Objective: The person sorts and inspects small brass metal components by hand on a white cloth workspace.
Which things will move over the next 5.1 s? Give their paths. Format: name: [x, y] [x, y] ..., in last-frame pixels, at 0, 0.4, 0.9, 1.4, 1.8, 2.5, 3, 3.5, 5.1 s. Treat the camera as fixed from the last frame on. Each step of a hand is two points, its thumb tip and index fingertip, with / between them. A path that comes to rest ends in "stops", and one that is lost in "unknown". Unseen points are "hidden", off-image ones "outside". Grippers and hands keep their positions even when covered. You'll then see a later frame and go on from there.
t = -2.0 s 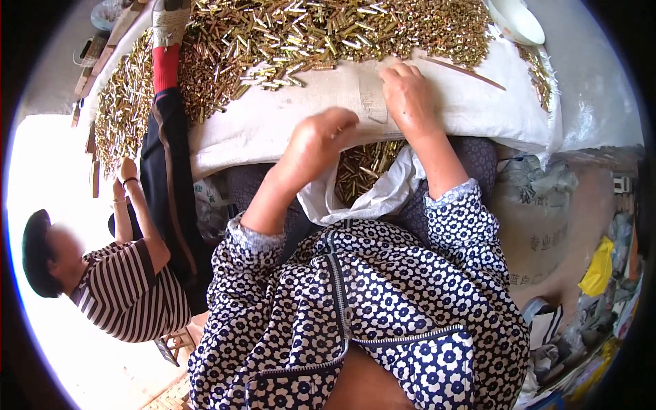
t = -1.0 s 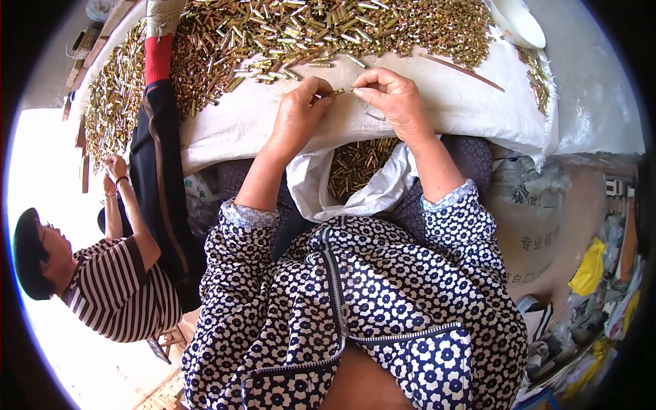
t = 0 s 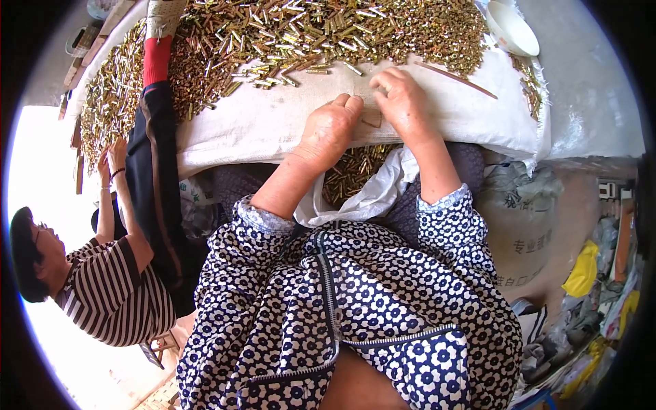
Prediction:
brass sleeve: [318, 72] [318, 72] [321, 76] [320, 95] [329, 99] hidden hidden hidden hidden
brass sleeve: [354, 69] [354, 69] [354, 69] [354, 69] [354, 69] [354, 69] [354, 69] [329, 77] [343, 105]
left hand: [350, 114]/[352, 109] [318, 86]/[324, 87] [317, 81]/[320, 72] [316, 90]/[320, 85] [320, 93]/[322, 92] [351, 107]/[352, 103] [337, 70]/[343, 66] [327, 81]/[329, 72] [337, 105]/[337, 103]
right hand: [378, 93]/[376, 84] [395, 76]/[392, 62] [375, 88]/[368, 82] [356, 97]/[354, 92] [347, 104]/[345, 98] [366, 106]/[366, 100] [394, 75]/[390, 66] [373, 88]/[368, 85] [353, 108]/[350, 104]

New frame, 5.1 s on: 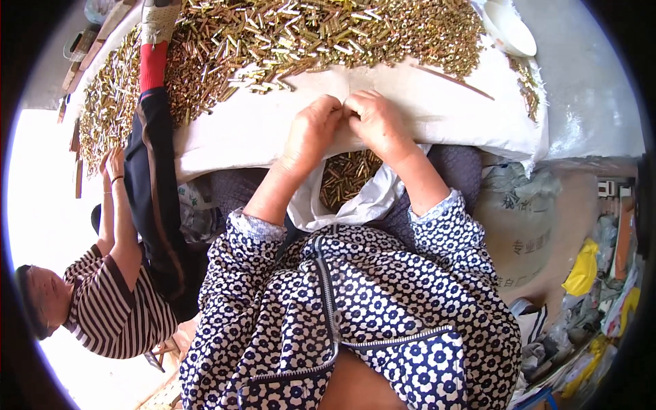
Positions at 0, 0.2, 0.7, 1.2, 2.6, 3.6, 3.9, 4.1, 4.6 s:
brass sleeve: [342, 111] [340, 116] [335, 128] [349, 119] hidden hidden hidden hidden hidden
brass sleeve: hidden hidden hidden hidden hidden hidden hidden [308, 85] [324, 104]
left hand: [336, 111]/[337, 109] [348, 115]/[348, 112] [335, 110]/[336, 105] [318, 77]/[320, 74] [326, 112]/[325, 107] [321, 104]/[325, 102] [283, 85]/[288, 80] [299, 91]/[304, 85] [321, 110]/[322, 103]
right hand: [353, 114]/[349, 110] [375, 95]/[373, 85] [392, 82]/[387, 68] [368, 87]/[366, 85] [343, 110]/[341, 105] [382, 79]/[380, 60] [384, 81]/[379, 76] [379, 87]/[376, 84] [343, 105]/[344, 100]

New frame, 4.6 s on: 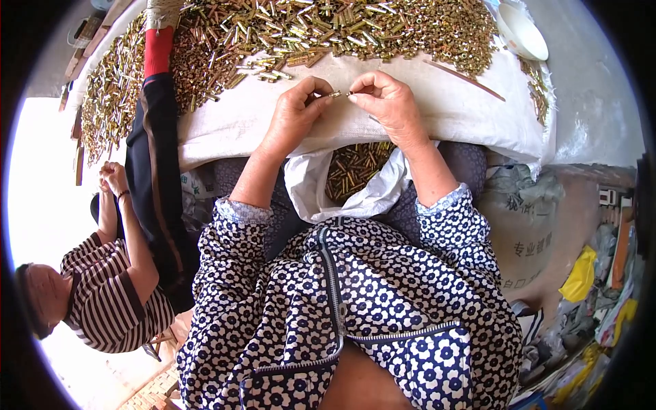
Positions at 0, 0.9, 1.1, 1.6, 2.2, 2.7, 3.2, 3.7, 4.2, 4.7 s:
brass sleeve: [331, 95] [346, 104] [344, 104] [339, 105] [333, 107] [328, 111] stops
left hand: [329, 101]/[329, 94] [343, 104]/[342, 97] [350, 106]/[350, 104] [358, 101]/[359, 102] [331, 101]/[336, 103] [329, 112]/[328, 111] [321, 107]/[327, 113] [323, 108]/[324, 109] [324, 107]/[327, 109] [321, 112]/[331, 114]
right hand: [352, 97]/[352, 92] [357, 107]/[355, 100] [371, 102]/[367, 93] [386, 73]/[383, 58] [384, 80]/[381, 76] [381, 83]/[378, 79] stops

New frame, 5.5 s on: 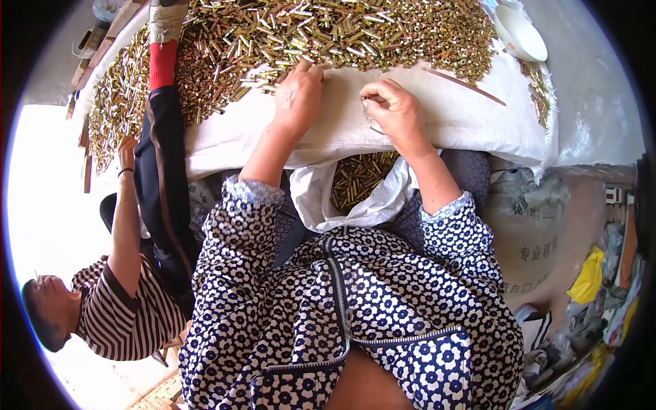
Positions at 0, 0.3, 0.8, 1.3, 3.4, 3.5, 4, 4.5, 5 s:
brass sleeve: hidden hidden hidden hidden [334, 103] [336, 106] [343, 114] [349, 111] [362, 112]
small brass plug: [363, 98] [352, 104] [349, 106] hidden hidden hidden hidden hidden hidden
left hand: [316, 83]/[316, 79] [326, 111]/[325, 103] [336, 116]/[336, 110] [329, 108]/[332, 105] [332, 108]/[331, 103] [335, 111]/[334, 108] [341, 119]/[340, 114] [341, 113]/[342, 110] [357, 111]/[358, 108]
right hand: [368, 101]/[365, 94] [357, 106]/[354, 102] [353, 108]/[351, 102] [354, 108]/[351, 102] [374, 108]/[374, 103] [361, 110]/[361, 106] [359, 112]/[359, 107] [362, 113]/[362, 107] [373, 116]/[371, 110]

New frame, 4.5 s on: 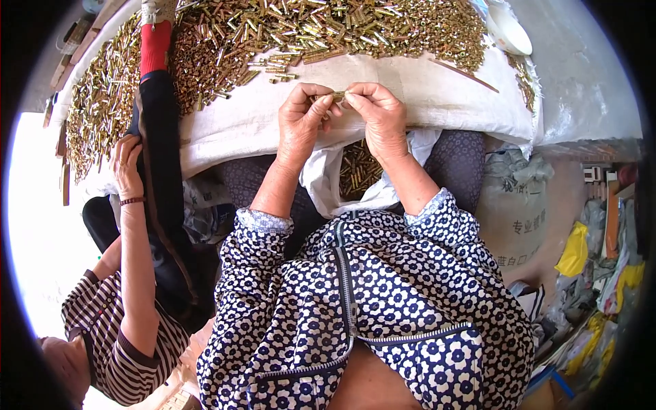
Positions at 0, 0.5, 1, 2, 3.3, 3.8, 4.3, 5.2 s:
left hand: [329, 98]/[330, 95] [344, 96]/[346, 93] [359, 112]/[360, 107] [322, 68]/[321, 59] [326, 99]/[328, 97] [327, 100]/[329, 101] [353, 115]/[352, 110] [336, 78]/[336, 76]
right hand: [351, 98]/[351, 92] [361, 100]/[359, 94] [404, 85]/[406, 73] [400, 77]/[397, 72] [353, 112]/[350, 107] [353, 111]/[351, 106] [377, 101]/[375, 93] [409, 72]/[410, 68]

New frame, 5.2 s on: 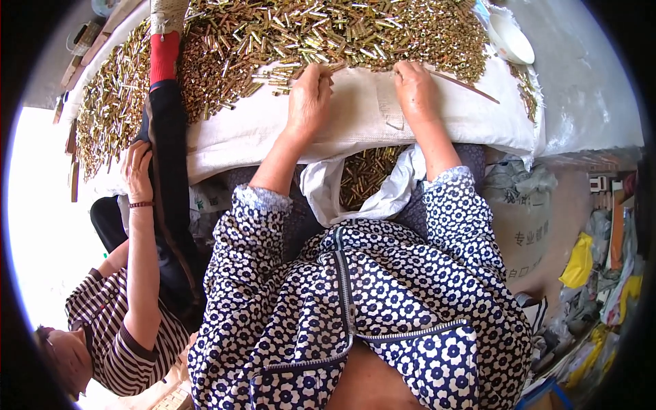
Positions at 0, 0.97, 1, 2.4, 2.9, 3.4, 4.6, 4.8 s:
brass sleeve: hidden [338, 106] [338, 107] hidden hidden hidden [327, 117] [325, 115]
left hand: [328, 81]/[328, 79] [335, 110]/[333, 107] [335, 110]/[333, 107] [351, 116]/[351, 113] [348, 100]/[346, 100] [327, 97]/[327, 99] [322, 113]/[327, 112] [321, 113]/[325, 110]
right hand: [400, 75]/[401, 71] [352, 107]/[351, 101] [352, 108]/[350, 102] [385, 86]/[384, 77] [389, 66]/[389, 59] stops

